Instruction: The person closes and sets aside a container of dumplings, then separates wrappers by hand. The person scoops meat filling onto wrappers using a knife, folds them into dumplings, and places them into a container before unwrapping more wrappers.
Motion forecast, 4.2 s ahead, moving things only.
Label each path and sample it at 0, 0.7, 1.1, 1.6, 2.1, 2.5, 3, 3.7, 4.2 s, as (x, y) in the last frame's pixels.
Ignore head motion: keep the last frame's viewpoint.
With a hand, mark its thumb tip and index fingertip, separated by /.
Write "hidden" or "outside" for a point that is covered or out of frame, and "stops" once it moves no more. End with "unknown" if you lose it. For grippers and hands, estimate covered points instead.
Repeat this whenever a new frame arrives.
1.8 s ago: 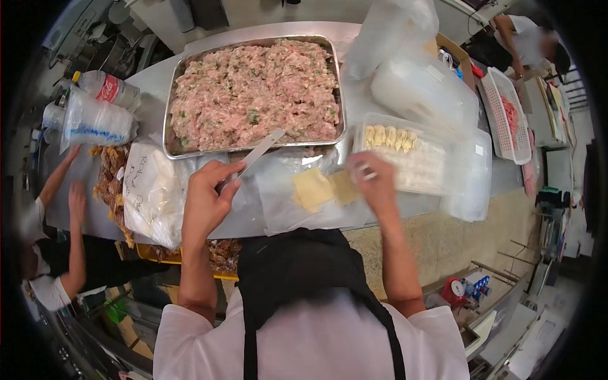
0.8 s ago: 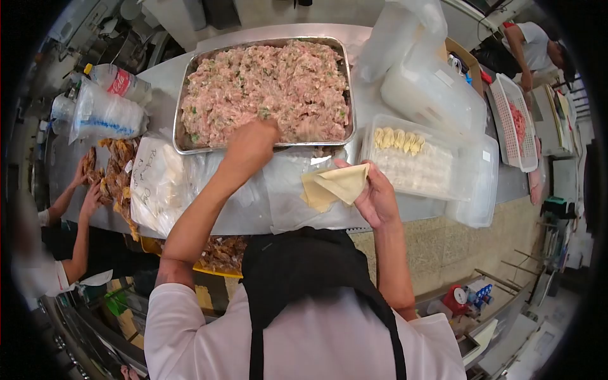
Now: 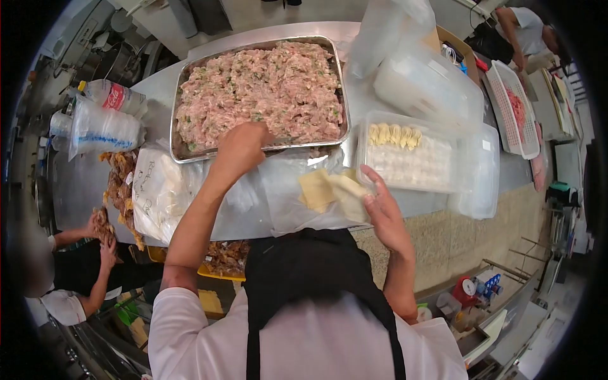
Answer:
metal spreading knife: (273, 143) (257, 135) (266, 142) (272, 141) (302, 155) (304, 147) (270, 147) (267, 154) (256, 158)
yellow dumpling wrapper: (350, 195) (364, 182) (349, 173) (321, 143) (341, 141) (336, 131) (427, 145) (425, 141) (423, 140)
left hand: (254, 146)/(268, 137) (245, 139)/(259, 129) (255, 143)/(269, 135) (262, 148)/(272, 140) (277, 171)/(289, 162) (281, 171)/(292, 157) (249, 172)/(258, 153) (247, 180)/(252, 162) (243, 182)/(247, 163)
right hand: (363, 196)/(368, 167) (383, 175)/(367, 163) (371, 162)/(353, 153) (346, 128)/(324, 122) (352, 127)/(335, 116) (331, 158)/(336, 121) (427, 144)/(417, 156) (424, 142)/(431, 138) (321, 199)/(316, 193)

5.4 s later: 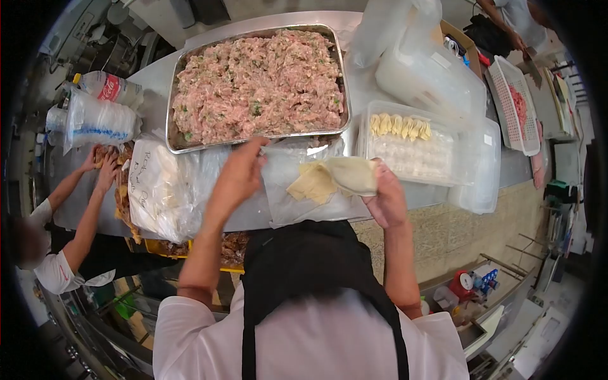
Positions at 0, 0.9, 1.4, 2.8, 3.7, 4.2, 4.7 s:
metal spreading knife: (271, 150) (278, 136) (296, 123) (276, 131) (325, 141) (317, 159) (286, 137)
yellow dumpling wrapper: (351, 176) (372, 160) (368, 146) (358, 141) (358, 127) (356, 152) (440, 138)
left hand: (265, 163)/(268, 145) (250, 142)/(269, 127) (277, 129)/(290, 121) (254, 136)/(269, 126) (299, 162)/(313, 150) (277, 179)/(296, 165) (256, 168)/(268, 147)
right hand: (376, 168)/(360, 168) (400, 158)/(377, 135) (388, 141)/(371, 126) (375, 135)/(361, 126) (368, 118)/(351, 105) (342, 152)/(344, 142) (442, 133)/(444, 137)

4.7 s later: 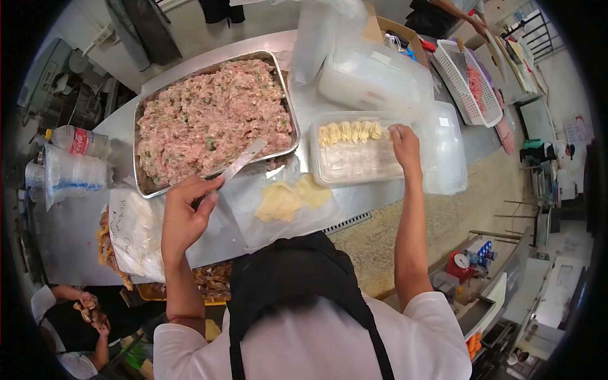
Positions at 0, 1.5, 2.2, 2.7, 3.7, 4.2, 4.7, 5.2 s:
metal spreading knife: (236, 166) (221, 167) (218, 165) (236, 160) (271, 172) (268, 187) (231, 166) (215, 168)
yellow dumpling wrapper: (280, 201) (289, 185) (310, 169) (311, 162) (306, 147) (292, 172) (398, 136) (395, 129)
left hand: (214, 199)/(221, 178) (202, 181)/(209, 172) (203, 173)/(221, 158) (226, 166)/(243, 155) (248, 197)/(256, 184) (243, 208)/(256, 194) (209, 199)/(215, 178) (200, 200)/(203, 181)
right hand: (392, 128)/(396, 130) (311, 165)/(309, 171) (326, 161)/(313, 148) (325, 153)/(307, 143) (317, 138)/(300, 128) (291, 172)/(288, 152) (404, 128)/(401, 139) (393, 133)/(399, 122)

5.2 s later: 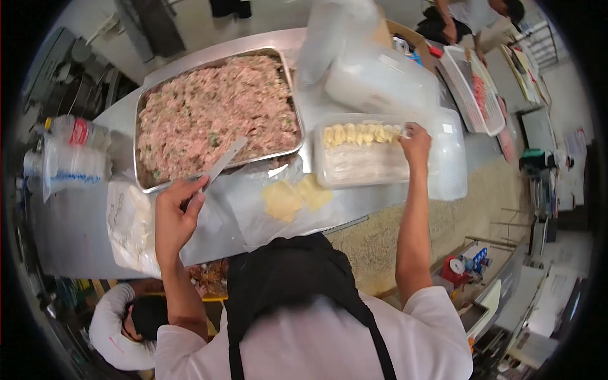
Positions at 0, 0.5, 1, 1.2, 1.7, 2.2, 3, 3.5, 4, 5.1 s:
metal spreading knife: (219, 165) (203, 176) (254, 172) (267, 171) (252, 173) (214, 169) (227, 163) (226, 161) (249, 173) (245, 159)
yellow dumpling wrapper: (282, 200) (273, 196) (267, 204) (272, 206) (328, 184) (306, 194) (295, 190) (295, 182) (284, 153) (303, 160)
left hand: (202, 198)/(206, 178) (199, 204)/(194, 182) (261, 203)/(250, 191) (283, 203)/(270, 194) (251, 193)/(247, 183) (197, 178)/(205, 170) (207, 170)/(217, 163) (207, 167)/(223, 157) (230, 192)/(239, 179) (220, 171)/(234, 164)
right hand: (397, 137)/(404, 127) (281, 211)/(280, 207) (277, 201)/(277, 200) (284, 198)/(286, 201) (373, 166)/(350, 159) (325, 176)/(306, 172) (315, 171)/(298, 172) (314, 166)/(298, 164) (302, 140)/(283, 133) (322, 149)/(304, 140)

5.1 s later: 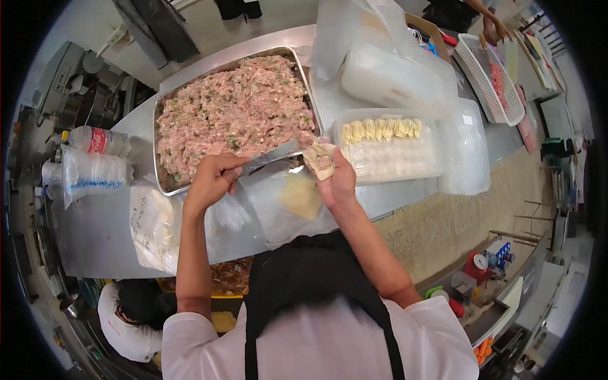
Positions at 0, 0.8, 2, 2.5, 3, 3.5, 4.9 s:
metal spreading knife: (263, 160) (280, 161) (270, 180) (251, 172) (238, 180) (226, 184) (233, 185)
yellow dumpling wrapper: (320, 160) (320, 162) (328, 171) (430, 130) (428, 126) stops
yellow dumpling wrapper: hidden hidden (300, 200) (300, 200) (300, 200) (293, 193) (299, 167)
left hand: (238, 173)/(252, 165) (258, 178)/(268, 166) (241, 212)/(253, 194) (231, 205)/(236, 183) (225, 208)/(228, 189) (221, 207)/(220, 188) (224, 198)/(233, 181)
right hand: (340, 147)/(322, 139) (339, 149)/(319, 139) (319, 171)/(319, 166) (427, 125)/(431, 128) (427, 129)/(434, 114) (291, 200)/(293, 196) (315, 161)/(294, 145)

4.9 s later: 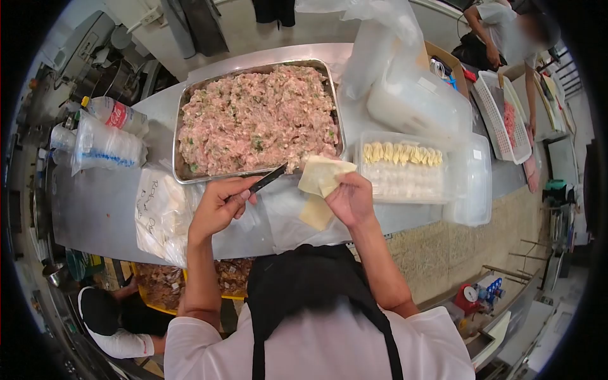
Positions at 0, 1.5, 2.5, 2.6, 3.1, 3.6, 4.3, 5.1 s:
metal spreading knife: (260, 183) (279, 162) (275, 175) (262, 171) (270, 161) (302, 178) (341, 165) (438, 126)
yellow dumpling wrapper: (325, 177) (303, 192) (361, 169) (359, 168) (351, 172) (344, 167) (412, 191) (459, 155)
left hand: (248, 194)/(260, 179) (288, 178)/(287, 167) (257, 190)/(275, 174) (246, 172)/(259, 161) (251, 166)/(256, 161) (279, 196)/(291, 186) (306, 187)/(321, 174) (452, 150)/(453, 148)
right hand: (341, 173)/(322, 155) (320, 183)/(298, 175) (381, 161)/(364, 149) (379, 162)/(362, 150) (370, 164)/(354, 152) (356, 157)/(340, 146) (408, 185)/(402, 189) (455, 159)/(463, 147)

